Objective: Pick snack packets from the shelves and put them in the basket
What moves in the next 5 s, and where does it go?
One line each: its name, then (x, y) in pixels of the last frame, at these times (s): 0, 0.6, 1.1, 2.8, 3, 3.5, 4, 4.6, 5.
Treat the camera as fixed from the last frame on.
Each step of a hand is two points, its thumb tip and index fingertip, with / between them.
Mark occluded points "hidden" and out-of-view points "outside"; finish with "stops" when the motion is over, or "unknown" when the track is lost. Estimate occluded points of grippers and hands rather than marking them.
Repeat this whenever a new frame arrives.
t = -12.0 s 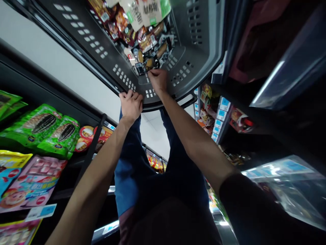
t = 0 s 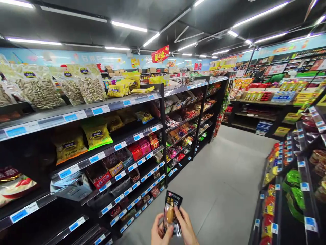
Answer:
black snack packet with brown contents: (171, 212) (166, 201) (173, 201) (181, 219) (184, 218) (183, 219) (183, 222) (185, 222) (183, 215)
right hand: (174, 208)/(169, 209) (173, 210)/(170, 206) (179, 209)/(176, 207) (183, 206)/(185, 204) (186, 205)/(186, 200) (187, 204)/(183, 208) (188, 206)/(185, 210) (189, 206)/(186, 210) (190, 205)/(186, 206)

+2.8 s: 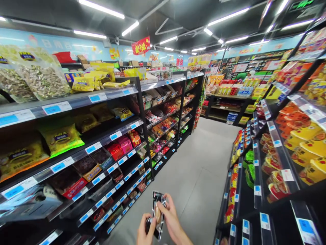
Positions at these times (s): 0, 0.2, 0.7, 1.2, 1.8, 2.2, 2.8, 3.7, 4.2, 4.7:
left hand: (156, 218)/(155, 222) (158, 219)/(159, 226) (155, 219)/(158, 227) (156, 221)/(158, 228) (158, 223)/(158, 220) (159, 228)/(163, 213) (159, 222)/(156, 219) (161, 228)/(157, 223) (158, 228)/(153, 224) (156, 231)/(151, 227)
right hand: (159, 201)/(162, 198) (162, 200)/(164, 194) (164, 199)/(161, 203) (165, 200)/(163, 205) (165, 200)/(164, 204) (167, 199)/(164, 199) (163, 203)/(166, 195) (161, 204)/(160, 202) (158, 204)/(157, 202) (155, 208)/(153, 208)

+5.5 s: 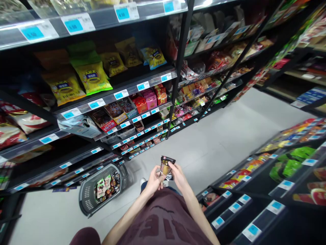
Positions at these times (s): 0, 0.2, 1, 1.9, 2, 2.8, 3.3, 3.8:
black snack packet with brown contents: (166, 168) (168, 168) (159, 163) (161, 163) (160, 161) (152, 152) (127, 132) hidden
left hand: (167, 175)/(162, 170) (168, 175)/(164, 171) (155, 165)/(159, 159) (158, 167)/(161, 163) (159, 167)/(160, 161) (152, 153)/(152, 151) (127, 128)/(126, 129) (147, 159)/(147, 161)
right hand: (169, 162)/(165, 163) (169, 162)/(166, 163) (166, 165)/(165, 163) (167, 163)/(168, 161) (164, 165)/(163, 160) (156, 150)/(156, 150) (168, 146)/(170, 146) (161, 154)/(162, 155)

